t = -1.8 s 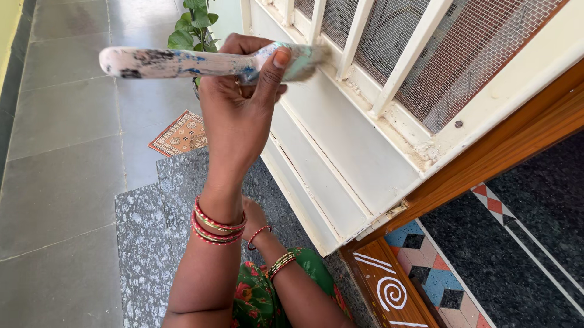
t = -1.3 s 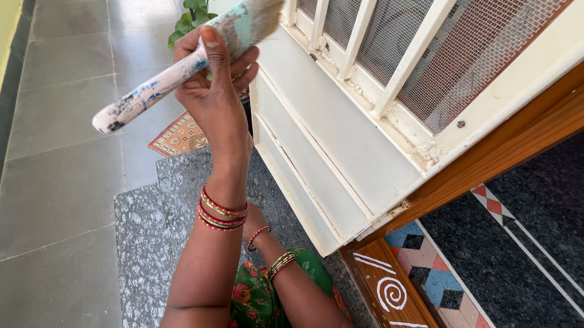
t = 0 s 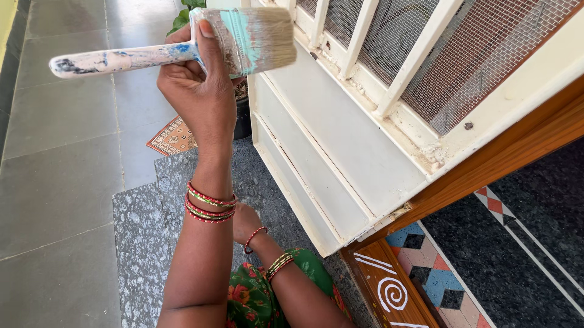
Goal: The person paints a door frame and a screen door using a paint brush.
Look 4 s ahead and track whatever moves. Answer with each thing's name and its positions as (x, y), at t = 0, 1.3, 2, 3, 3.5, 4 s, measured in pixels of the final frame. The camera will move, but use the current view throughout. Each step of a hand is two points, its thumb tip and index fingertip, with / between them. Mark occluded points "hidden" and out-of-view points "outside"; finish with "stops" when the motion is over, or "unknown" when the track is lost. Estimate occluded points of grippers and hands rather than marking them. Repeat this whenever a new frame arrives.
paint-stained paint brush: (182, 52) (220, 54) (235, 61) (233, 74) (231, 74) (223, 66)
left hand: (210, 30)/(217, 33) (253, 44)/(232, 14) (281, 46)/(258, 6) (276, 47)/(247, 11) (287, 61)/(268, 22) (261, 57)/(240, 18)

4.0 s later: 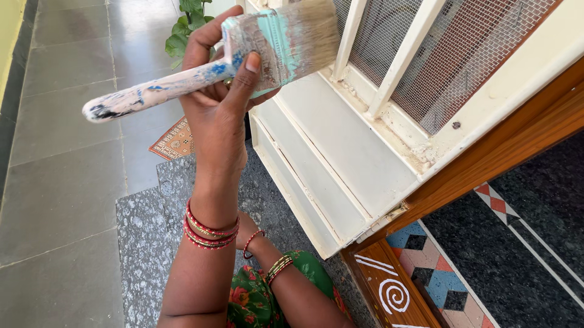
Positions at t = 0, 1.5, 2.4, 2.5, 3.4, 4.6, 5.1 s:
paint-stained paint brush: (215, 72) (253, 90) (224, 75) (225, 83) (240, 73) (239, 76) (255, 120)
left hand: (252, 63)/(231, 25) (307, 99)/(312, 74) (286, 86)/(274, 61) (279, 82)/(273, 66) (292, 92)/(290, 67) (292, 90)/(286, 63) (312, 121)/(319, 97)

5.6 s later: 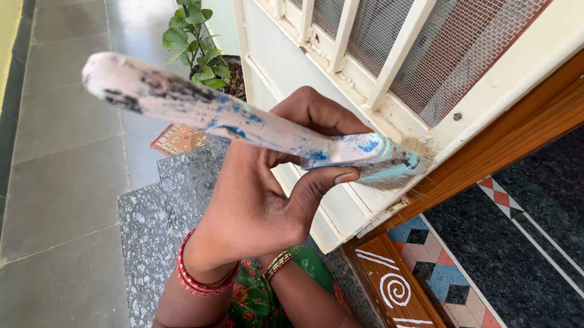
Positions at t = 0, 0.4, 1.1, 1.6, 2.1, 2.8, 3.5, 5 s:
paint-stained paint brush: (283, 137) (289, 118) (158, 46) (214, 51) (192, 51) (184, 34) (191, 41) (227, 67)
left hand: (350, 171)/(361, 147) (344, 155)/(342, 129) (207, 30)/(183, 26) (258, 51)/(244, 37) (222, 36)/(207, 27) (226, 35)/(215, 26) (213, 46)/(198, 28) (240, 92)/(235, 64)
right hand: (216, 226)/(216, 217) (215, 225)/(214, 216) (210, 231)/(216, 227) (210, 235)/(213, 223) (213, 234)/(218, 231) (211, 234)/(216, 227) (211, 230)/(218, 224) (211, 226)/(208, 221)

